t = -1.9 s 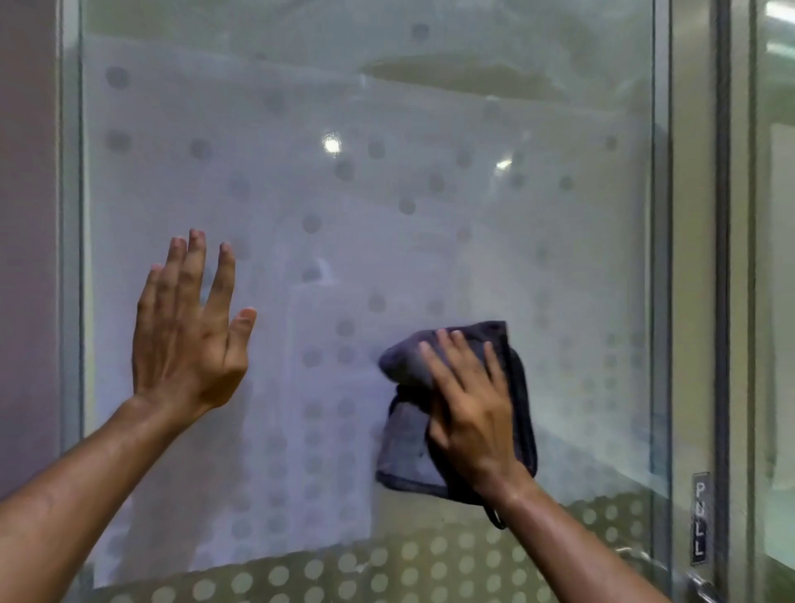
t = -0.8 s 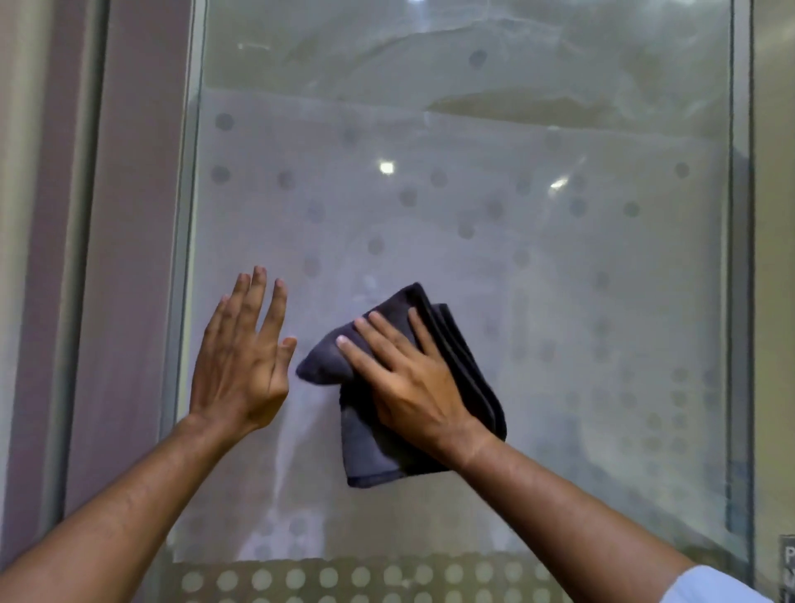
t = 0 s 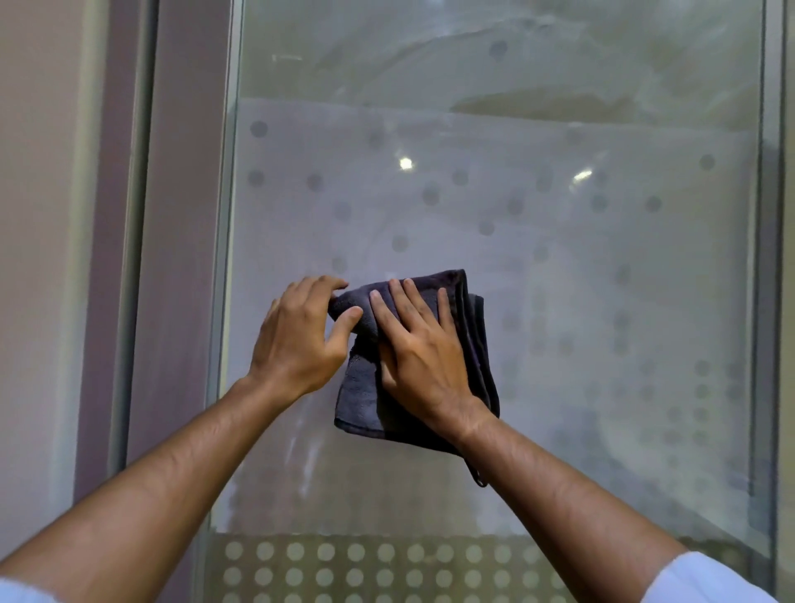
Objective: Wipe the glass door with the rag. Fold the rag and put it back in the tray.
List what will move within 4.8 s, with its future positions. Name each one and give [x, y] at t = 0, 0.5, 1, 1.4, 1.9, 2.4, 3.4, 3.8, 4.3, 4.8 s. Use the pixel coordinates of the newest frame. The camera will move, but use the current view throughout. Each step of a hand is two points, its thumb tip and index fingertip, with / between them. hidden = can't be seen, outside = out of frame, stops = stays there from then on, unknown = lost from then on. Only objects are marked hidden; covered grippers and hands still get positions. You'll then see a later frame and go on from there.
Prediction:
dark gray-purple rag: [414, 361] [408, 369] [405, 373] [414, 424] [485, 492] outside hidden hidden hidden hidden
left hand: [353, 305]/[344, 294] [365, 292]/[355, 290] [362, 296]/[350, 284] [364, 339]/[352, 328] [434, 395]/[421, 386] [677, 517]/[649, 490] outside outside unknown
right hand: [380, 341]/[379, 293] [458, 316]/[465, 282] [457, 319]/[466, 304] [484, 367]/[491, 357] [573, 435]/[572, 432] outside unknown

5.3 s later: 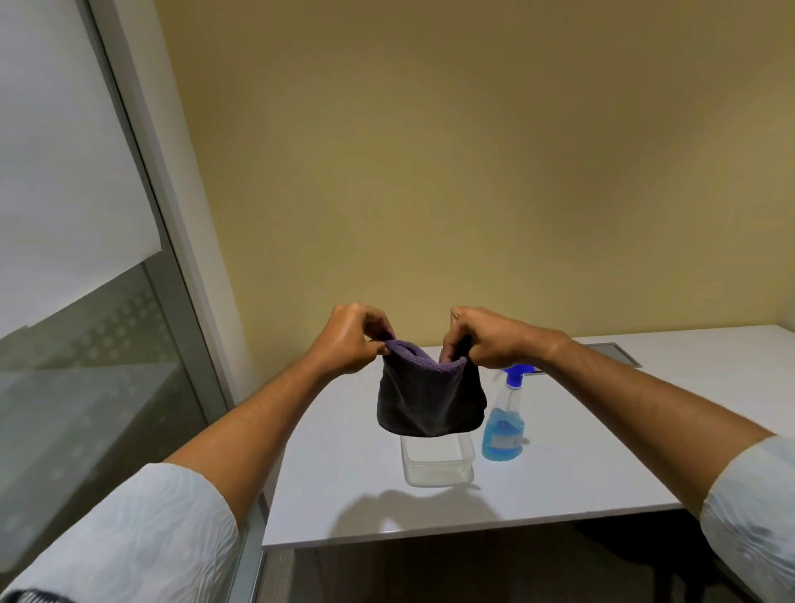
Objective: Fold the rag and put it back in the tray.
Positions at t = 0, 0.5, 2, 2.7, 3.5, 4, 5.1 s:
dark gray-purple rag: [430, 394] [433, 367] [438, 320] [425, 305] [424, 326] [425, 342] [425, 383]
left hand: [390, 350]/[392, 342] [418, 323]/[418, 316] [419, 289]/[421, 280] [391, 274]/[390, 269] [393, 315]/[386, 302] [391, 336]/[388, 322] [402, 380]/[403, 379]
right hand: [475, 346]/[442, 362] [443, 317]/[432, 301] [440, 295]/[428, 271] [453, 326]/[447, 317] [451, 323]/[450, 322] [449, 333]/[449, 328] [443, 377]/[450, 378]

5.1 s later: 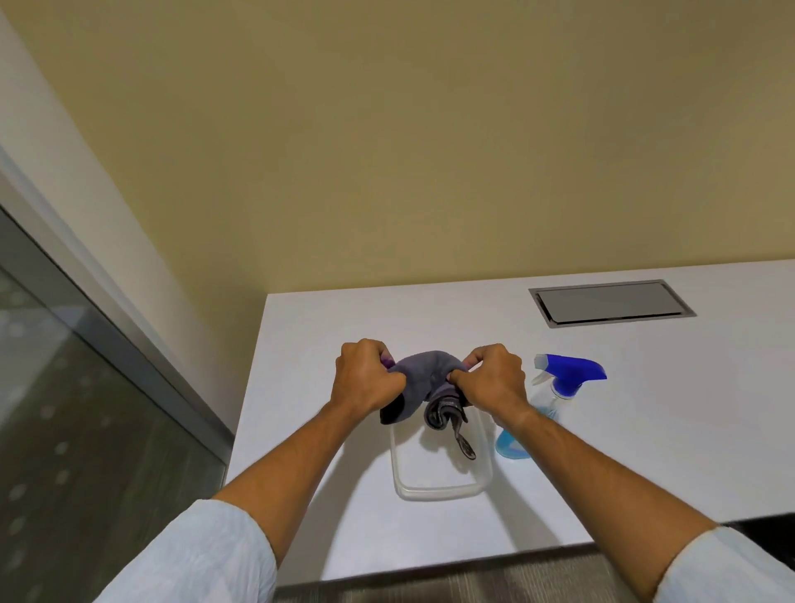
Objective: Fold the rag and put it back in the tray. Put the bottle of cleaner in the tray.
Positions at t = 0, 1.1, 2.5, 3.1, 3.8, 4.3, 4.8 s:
dark gray-purple rag: [426, 377] [438, 393] [435, 408] stops
spray bottle of blue cleaner: [544, 404] [544, 404] [544, 404] [540, 410] [546, 399] [516, 366] [452, 402]
left hand: [391, 378]/[393, 377] [411, 397]/[411, 394] [523, 455]/[489, 401] [533, 431]/[518, 406] [537, 415]/[519, 387] [509, 394]/[492, 360] [443, 431]/[430, 398]
right hand: [454, 370]/[465, 373] [452, 383]/[461, 378] [534, 464]/[551, 430] [545, 434]/[550, 401] [550, 420]/[558, 392] [526, 397]/[534, 362] [466, 430]/[468, 395]

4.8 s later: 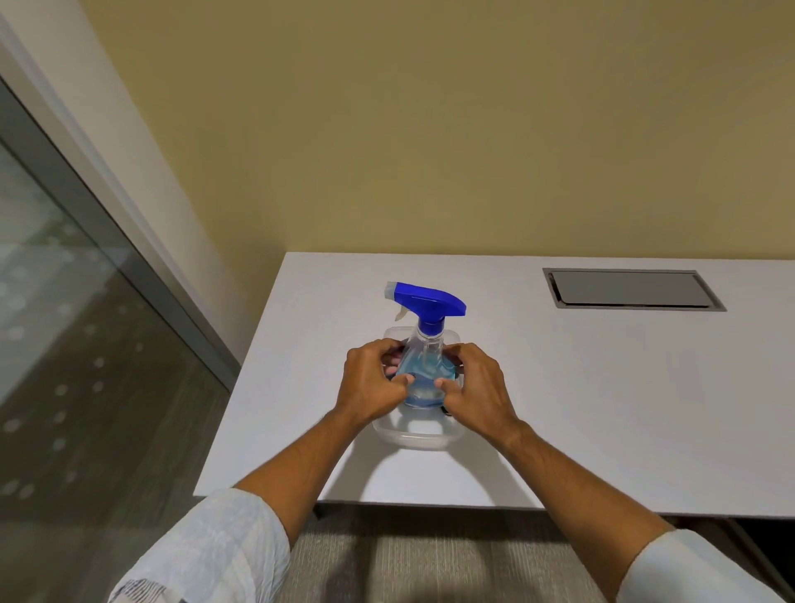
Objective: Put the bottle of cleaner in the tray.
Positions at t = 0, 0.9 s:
spray bottle of blue cleaner: [425, 353] [420, 378]
left hand: [412, 378]/[405, 347] [407, 397]/[401, 372]
right hand: [436, 380]/[443, 349] [424, 400]/[435, 373]

